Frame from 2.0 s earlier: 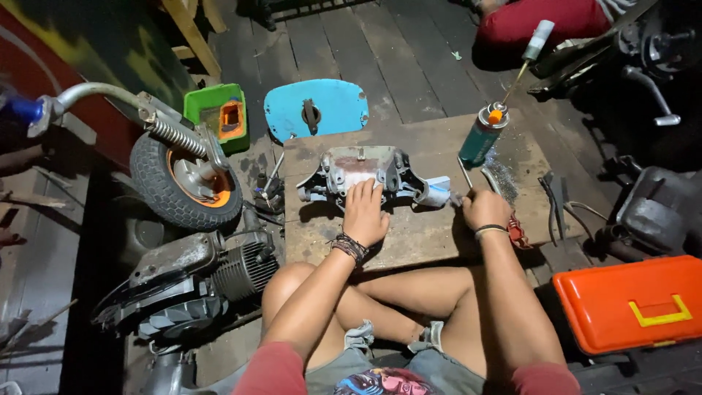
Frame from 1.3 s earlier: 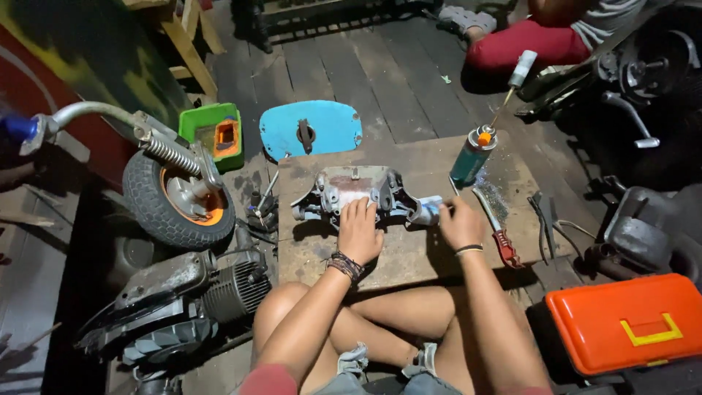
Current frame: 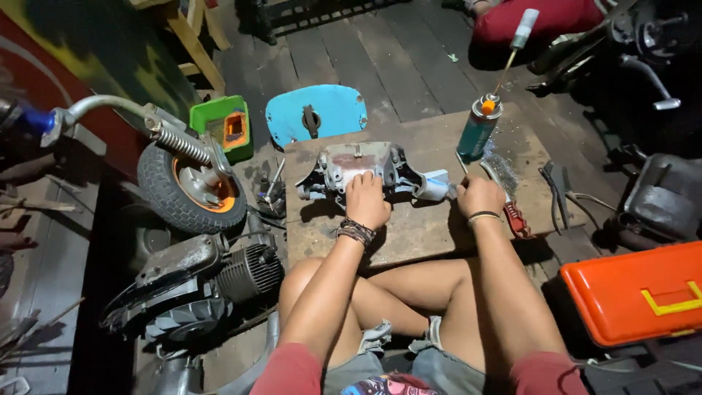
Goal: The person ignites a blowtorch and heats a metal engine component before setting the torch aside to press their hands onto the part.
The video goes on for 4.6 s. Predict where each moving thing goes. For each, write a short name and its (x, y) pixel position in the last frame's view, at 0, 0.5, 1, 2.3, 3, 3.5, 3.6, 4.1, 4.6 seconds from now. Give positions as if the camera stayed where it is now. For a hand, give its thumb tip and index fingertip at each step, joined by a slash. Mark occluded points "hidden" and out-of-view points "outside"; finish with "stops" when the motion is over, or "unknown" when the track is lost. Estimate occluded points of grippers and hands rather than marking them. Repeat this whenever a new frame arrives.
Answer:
right hand: (458, 189)/(461, 188) (444, 184)/(449, 183) (443, 185)/(447, 185) (456, 192)/(461, 193) (454, 189)/(462, 192) (459, 184)/(467, 184) (452, 186)/(459, 185) (454, 190)/(462, 192) (460, 194)/(469, 195)

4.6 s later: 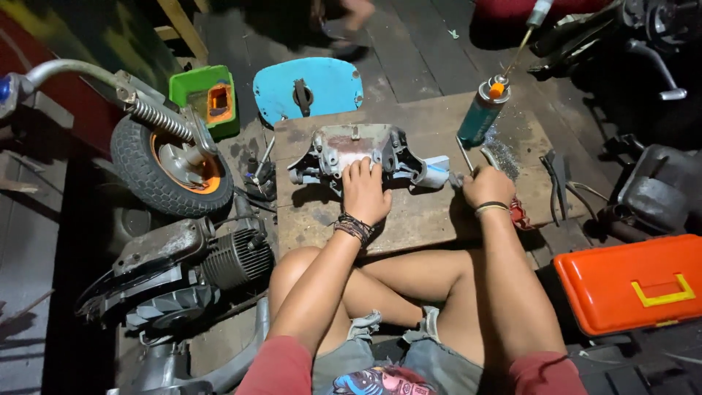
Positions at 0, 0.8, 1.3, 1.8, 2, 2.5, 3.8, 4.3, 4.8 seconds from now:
small gray piece of sandpaper: (456, 180) (450, 176) (458, 179) (447, 170) (458, 178) (449, 168) (455, 183) (447, 172) (445, 171)
right hand: (464, 180)/(472, 181) (454, 175)/(462, 176) (463, 177)/(468, 177) (441, 169)/(449, 172) (467, 179)/(475, 182) (443, 169)/(449, 170) (459, 179)/(465, 181) (445, 170)/(452, 172) (439, 168)/(445, 171)

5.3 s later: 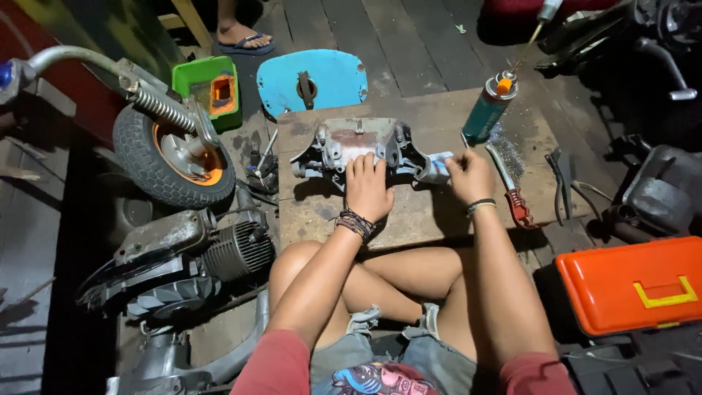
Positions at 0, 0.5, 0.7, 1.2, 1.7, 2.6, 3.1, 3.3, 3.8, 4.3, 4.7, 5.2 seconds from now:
small gray piece of sandpaper: (455, 161) (447, 163) (457, 177) (453, 164) (445, 160) (455, 178) (451, 178) (457, 176) (455, 176) (454, 178) (450, 163) (439, 166)
right hand: (448, 162)/(452, 165) (436, 166)/(440, 166) (461, 174)/(468, 174) (449, 162)/(454, 165) (437, 165)/(440, 165) (460, 176)/(469, 179) (456, 172)/(462, 175) (464, 170)/(471, 173) (463, 172)/(467, 174) (459, 173)/(466, 173) (443, 164)/(450, 167) (438, 170)/(446, 171)

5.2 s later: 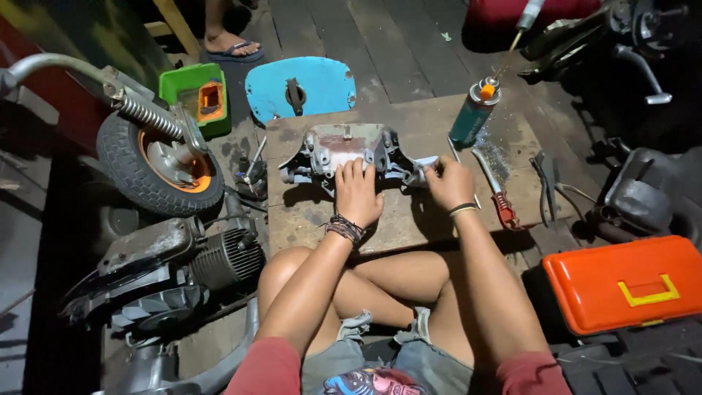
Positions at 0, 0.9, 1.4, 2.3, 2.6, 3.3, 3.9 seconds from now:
small gray piece of sandpaper: (432, 169) (443, 182) (438, 168) (445, 179) (431, 170) (438, 169) (438, 176)
right hand: (431, 174)/(438, 174) (447, 177)/(455, 179) (433, 171)/(439, 174) (450, 177)/(456, 181) (429, 175)/(435, 174) (431, 172)/(437, 174) (435, 176)/(439, 175)

